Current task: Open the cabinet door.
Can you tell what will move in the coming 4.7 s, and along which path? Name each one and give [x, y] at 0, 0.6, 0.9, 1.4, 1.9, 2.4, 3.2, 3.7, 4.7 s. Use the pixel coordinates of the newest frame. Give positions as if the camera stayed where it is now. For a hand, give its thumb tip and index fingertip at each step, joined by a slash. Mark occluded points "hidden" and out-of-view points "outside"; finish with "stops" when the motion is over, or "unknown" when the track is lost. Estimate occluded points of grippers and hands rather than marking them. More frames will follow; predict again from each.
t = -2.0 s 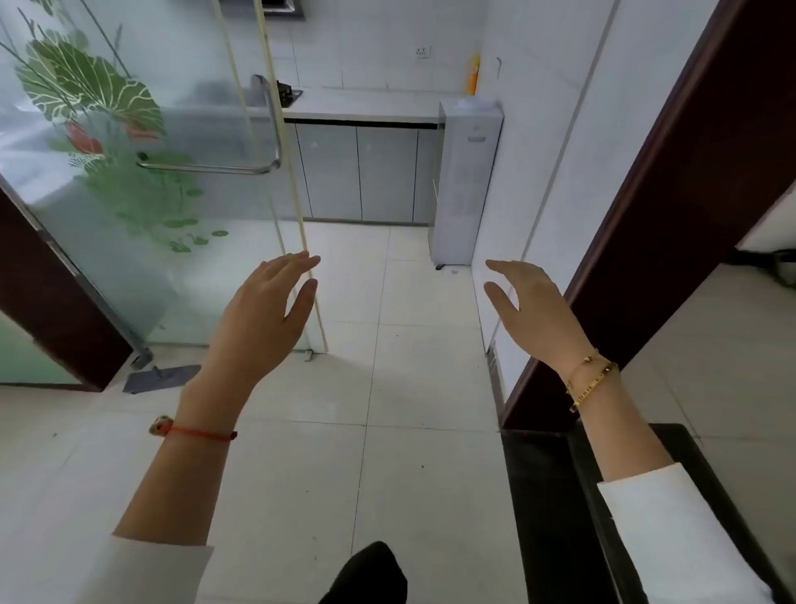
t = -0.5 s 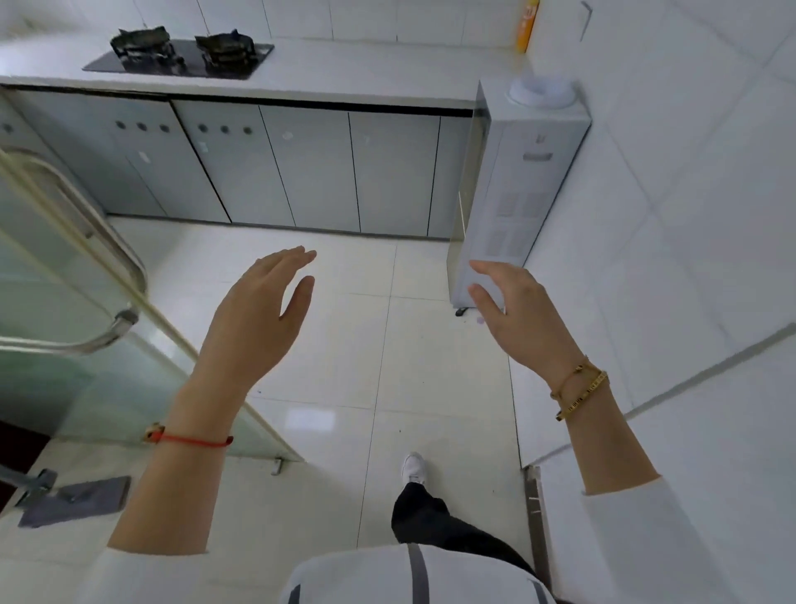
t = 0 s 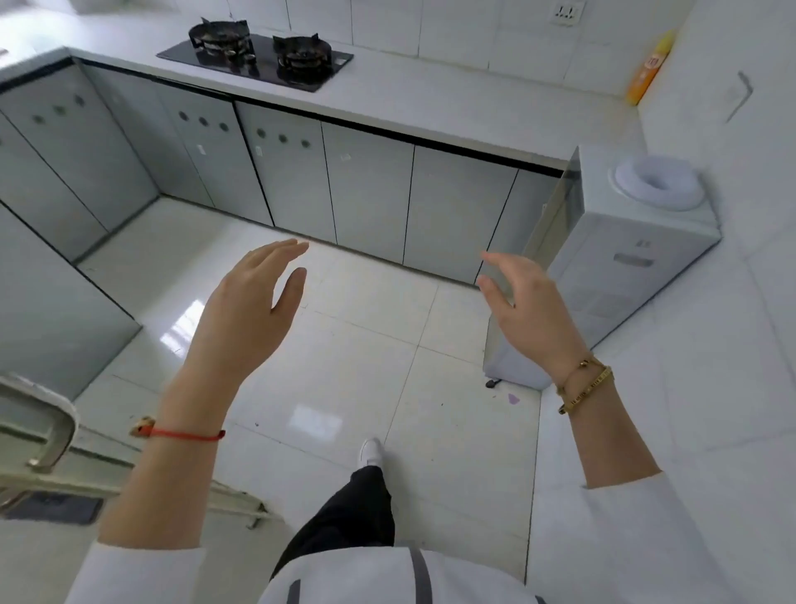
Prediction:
grey cabinet door with black frame: [369, 199] [369, 199] [369, 199] [369, 199] [369, 199] [369, 199] [368, 187] [368, 190] [355, 207]
left hand: [297, 272]/[304, 246] [310, 99]/[312, 91] [331, 79]/[333, 73] [359, 69]/[360, 64] [365, 130]/[366, 126] [371, 187]/[371, 181] [398, 144]/[401, 140] [401, 142]/[403, 139] [379, 188]/[366, 169]
right hand: [484, 277]/[484, 253] [412, 105]/[413, 100] [417, 87]/[418, 84] [430, 79]/[431, 76] [420, 131]/[421, 126] [411, 177]/[413, 170] [415, 152]/[419, 142] [415, 152]/[419, 141] [377, 177]/[377, 160]

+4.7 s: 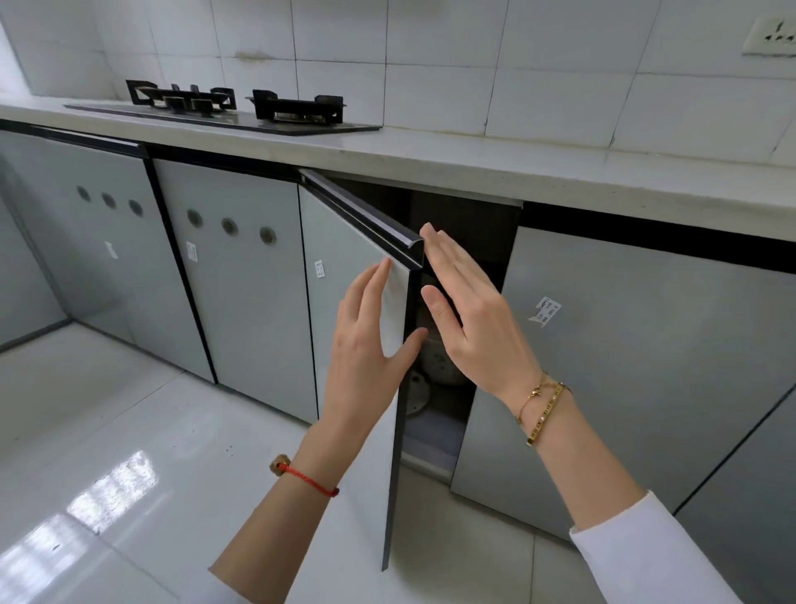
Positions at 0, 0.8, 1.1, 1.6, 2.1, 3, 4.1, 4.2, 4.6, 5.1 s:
grey cabinet door with black frame: [354, 367] [254, 377] [233, 359] [239, 362] [245, 352] stops
grey cabinet door with black frame: [622, 380] [622, 380] [622, 380] [622, 380] [622, 380] [622, 373] [678, 519] [693, 555] outside outside
left hand: [424, 326]/[387, 262] [151, 323]/[117, 265] [78, 308]/[51, 248] [69, 309]/[30, 242] [184, 267]/[141, 215] [513, 274]/[502, 243] [611, 430]/[602, 409] [669, 477]/[660, 435] outside outside
right hand: [423, 285]/[427, 230] [138, 287]/[120, 218] [74, 280]/[52, 207] [71, 273]/[50, 200] [281, 255]/[281, 200] [544, 256]/[557, 215] [658, 359]/[689, 299] [716, 397]/[751, 336] outside unknown

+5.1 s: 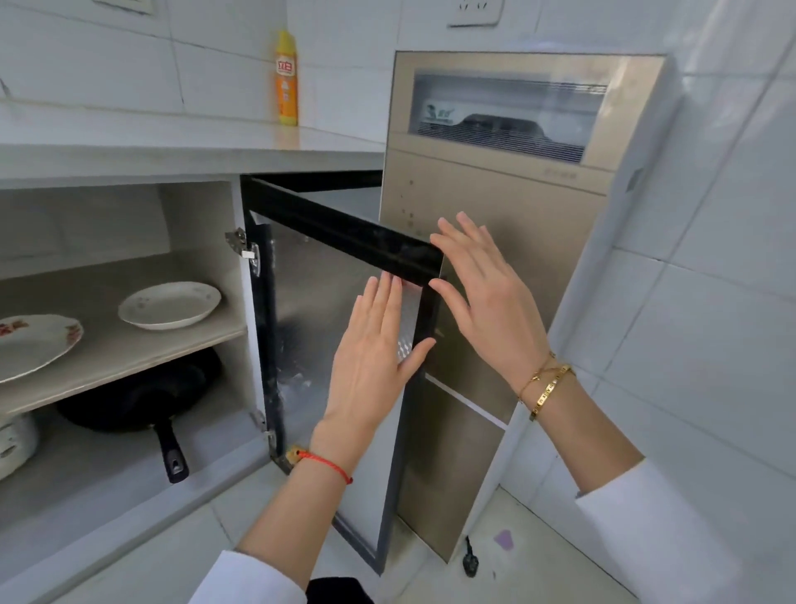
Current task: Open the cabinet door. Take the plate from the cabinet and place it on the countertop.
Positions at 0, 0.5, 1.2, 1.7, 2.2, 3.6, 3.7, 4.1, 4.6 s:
left hand: [433, 336]/[396, 275] [444, 330]/[406, 272] [239, 354]/[209, 304] outside outside outside outside outside outside
right hand: [436, 275]/[439, 234] [445, 269]/[448, 232] [294, 287]/[288, 232] [48, 349]/[31, 291] outside outside outside outside outside

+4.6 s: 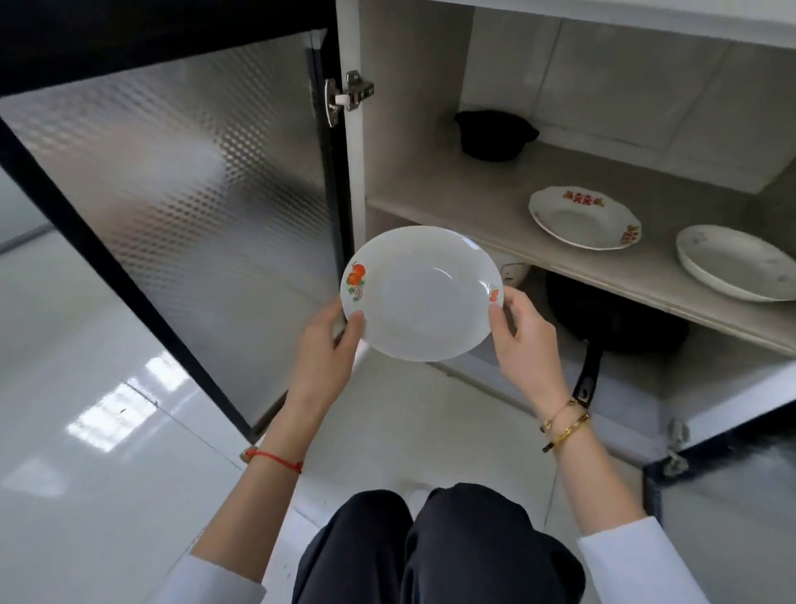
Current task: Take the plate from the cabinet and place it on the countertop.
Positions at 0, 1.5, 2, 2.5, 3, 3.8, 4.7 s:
white plate with orange fruit motif: [422, 293] outside outside outside outside outside outside
left hand: [360, 312]/[372, 301] outside outside outside outside outside outside
right hand: [494, 301]/[486, 293] outside outside outside outside outside outside

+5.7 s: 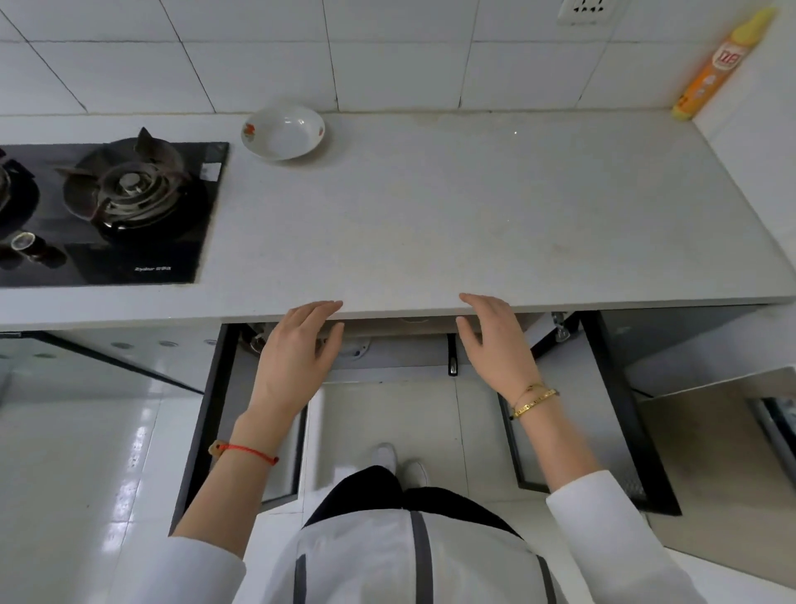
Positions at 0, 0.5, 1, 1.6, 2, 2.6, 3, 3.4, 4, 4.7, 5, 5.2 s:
scalloped white plate with red patterns: hidden hidden [412, 306] [412, 306] [411, 296] [409, 307] [400, 337] [390, 353] [382, 377] [394, 404] [413, 387] [419, 354]
left hand: [336, 326]/[338, 304] [352, 361]/[353, 343] [368, 357]/[367, 346] [383, 320]/[379, 308] [383, 304]/[376, 302] [385, 316]/[384, 312] [375, 347]/[374, 339] [365, 366]/[363, 354] [352, 396]/[352, 382] [345, 441]/[343, 420] [360, 424]/[367, 406] [368, 385]/[374, 365]
right hand: [463, 318]/[464, 295] [458, 346]/[459, 327] [450, 349]/[451, 337] [442, 316]/[444, 310] [438, 302]/[442, 301] [437, 312]/[436, 311] [429, 342]/[428, 335] [420, 359]/[417, 350] [420, 385]/[419, 374] [453, 414]/[452, 399] [476, 398]/[472, 382] [478, 368]/[476, 352]

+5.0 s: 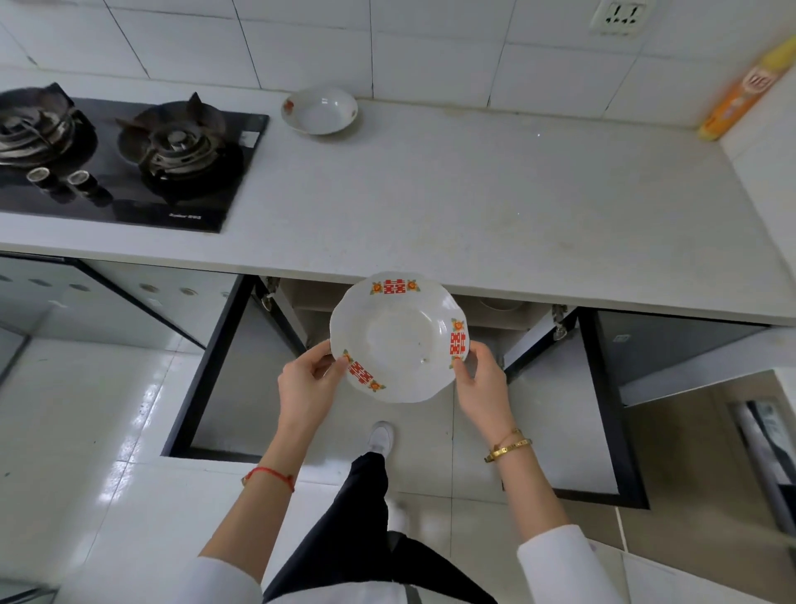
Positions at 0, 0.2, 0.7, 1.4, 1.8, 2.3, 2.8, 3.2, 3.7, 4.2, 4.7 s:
scalloped white plate with red patterns: [399, 336] [410, 309] [416, 199] [410, 133] [408, 123] stops
left hand: [346, 360]/[353, 341] [358, 328]/[365, 308] [370, 204]/[372, 191] [375, 135]/[374, 130] [378, 127]/[378, 124] [377, 124]/[379, 125] [383, 111]/[375, 103] [389, 108]/[381, 94] [380, 148]/[377, 126] [356, 255]/[359, 229] [413, 327]/[414, 297]
right hand: [456, 356]/[456, 343] [463, 330]/[464, 318] [460, 215]/[462, 211] [446, 143]/[448, 142] [442, 127]/[443, 128] [437, 124]/[441, 127] [451, 104]/[457, 97] [468, 107]/[474, 95] [481, 150]/[488, 131] [484, 271]/[495, 246] [546, 345]/[554, 314]

